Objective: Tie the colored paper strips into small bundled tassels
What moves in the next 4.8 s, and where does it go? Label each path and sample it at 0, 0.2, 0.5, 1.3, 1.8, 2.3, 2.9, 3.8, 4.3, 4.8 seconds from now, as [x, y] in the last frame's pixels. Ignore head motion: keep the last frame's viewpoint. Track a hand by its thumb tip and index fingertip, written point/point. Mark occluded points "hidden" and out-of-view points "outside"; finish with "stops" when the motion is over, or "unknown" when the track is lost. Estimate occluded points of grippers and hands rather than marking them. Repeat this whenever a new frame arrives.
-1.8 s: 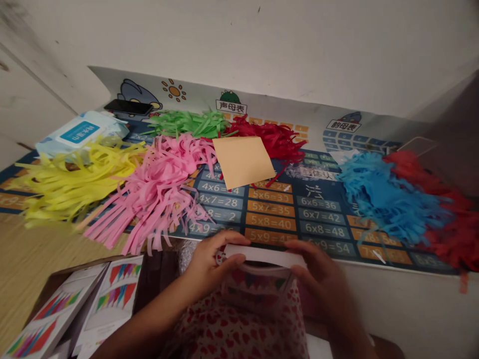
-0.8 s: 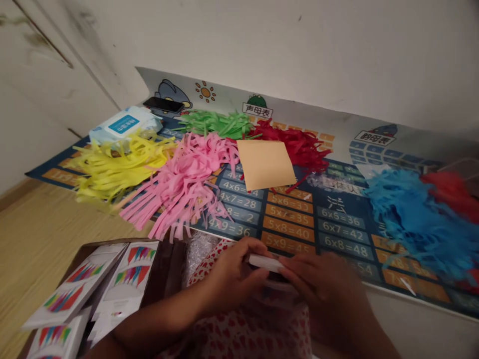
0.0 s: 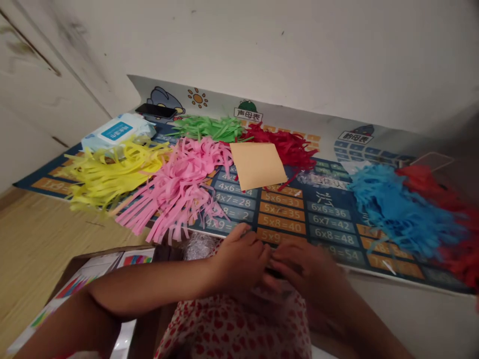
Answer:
clear packet with tassel picture card: [271, 282] [278, 279] [283, 275] [288, 284] [290, 282] [296, 284] [294, 286] [293, 295] [292, 301] [280, 306]
left hand: [275, 270]/[265, 255] [275, 278]/[274, 249] [273, 263]/[276, 246] [279, 270]/[297, 266] [286, 275]/[299, 267] [303, 281]/[302, 269] [290, 284]/[298, 274] [299, 293]/[304, 283] [301, 295]/[302, 294] unknown
right hand: [278, 260]/[274, 265] [283, 265]/[282, 255] [282, 271]/[279, 267] [283, 277]/[280, 279] [277, 281]/[278, 283] [278, 284]/[278, 283] [274, 287]/[272, 282] [267, 302]/[266, 280] [262, 307]/[265, 282] [263, 308]/[264, 283]

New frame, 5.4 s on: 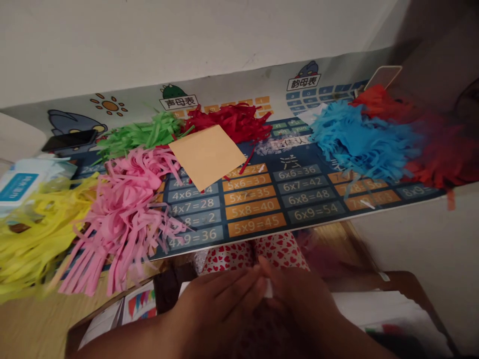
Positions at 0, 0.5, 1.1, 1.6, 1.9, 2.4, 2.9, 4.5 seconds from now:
clear packet with tassel picture card: [266, 297] [251, 276] [237, 275] [242, 251] [241, 246] [224, 255] [226, 266] [226, 266]
tan sticker backing sheet: [207, 157] [207, 157] [207, 157] [211, 160] [206, 162] [208, 167] [190, 190] [212, 183]
left hand: [247, 305]/[263, 287] [239, 279]/[241, 266] [221, 248]/[226, 244] [220, 246]/[224, 243] [218, 244]/[221, 244] [201, 255]/[200, 243] [119, 191]/[137, 187] [135, 176]/[152, 174]
right hand: [264, 293]/[254, 268] [268, 272]/[255, 256] [265, 241]/[260, 235] [218, 136]/[221, 136] [207, 128]/[214, 131] [228, 147]/[234, 149] [213, 159]/[213, 146] [222, 167]/[261, 32]

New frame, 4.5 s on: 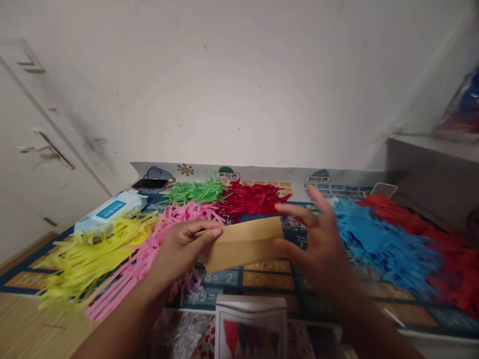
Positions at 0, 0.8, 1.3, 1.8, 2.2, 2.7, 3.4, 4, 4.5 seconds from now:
clear packet with tassel picture card: [251, 334] [251, 347] outside outside outside outside outside outside [345, 358]
tan sticker backing sheet: [243, 243] [298, 223] stops
left hand: [220, 231]/[223, 230] [253, 329]/[258, 303] outside/[316, 356] [310, 356]/[322, 342] outside outside outside outside/[320, 345] outside/[326, 345]
right hand: [271, 241]/[297, 190] [271, 307]/[285, 255] outside/[347, 323] outside outside outside outside outside outside

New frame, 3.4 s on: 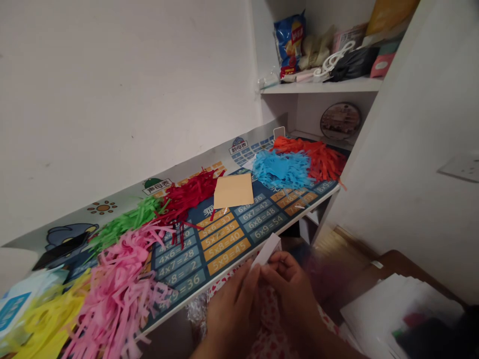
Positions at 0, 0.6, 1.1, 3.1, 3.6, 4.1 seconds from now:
left hand: [253, 286]/[259, 268] [239, 287]/[256, 259] [244, 278]/[253, 256] unknown

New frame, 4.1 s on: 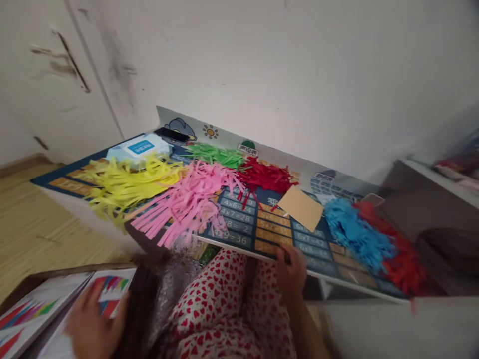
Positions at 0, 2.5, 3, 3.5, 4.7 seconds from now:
thin white string: hidden hidden hidden [175, 292] [210, 275]

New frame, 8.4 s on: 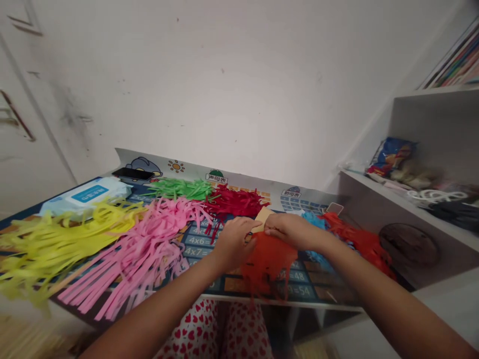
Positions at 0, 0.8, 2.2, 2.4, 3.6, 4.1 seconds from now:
orange fringed paper sheet: [268, 259] [198, 227] [248, 272] [248, 262] [249, 262] [253, 258]
left hand: [254, 236]/[262, 225] [193, 214]/[194, 217] [236, 279]/[243, 276] [233, 264]/[234, 265] [237, 250]/[236, 253] [248, 271]/[242, 264]
right hand: [267, 229]/[268, 236] [165, 274]/[166, 246] [262, 282]/[258, 281] [265, 264]/[264, 273] [264, 260]/[268, 265] [263, 260]/[260, 263]

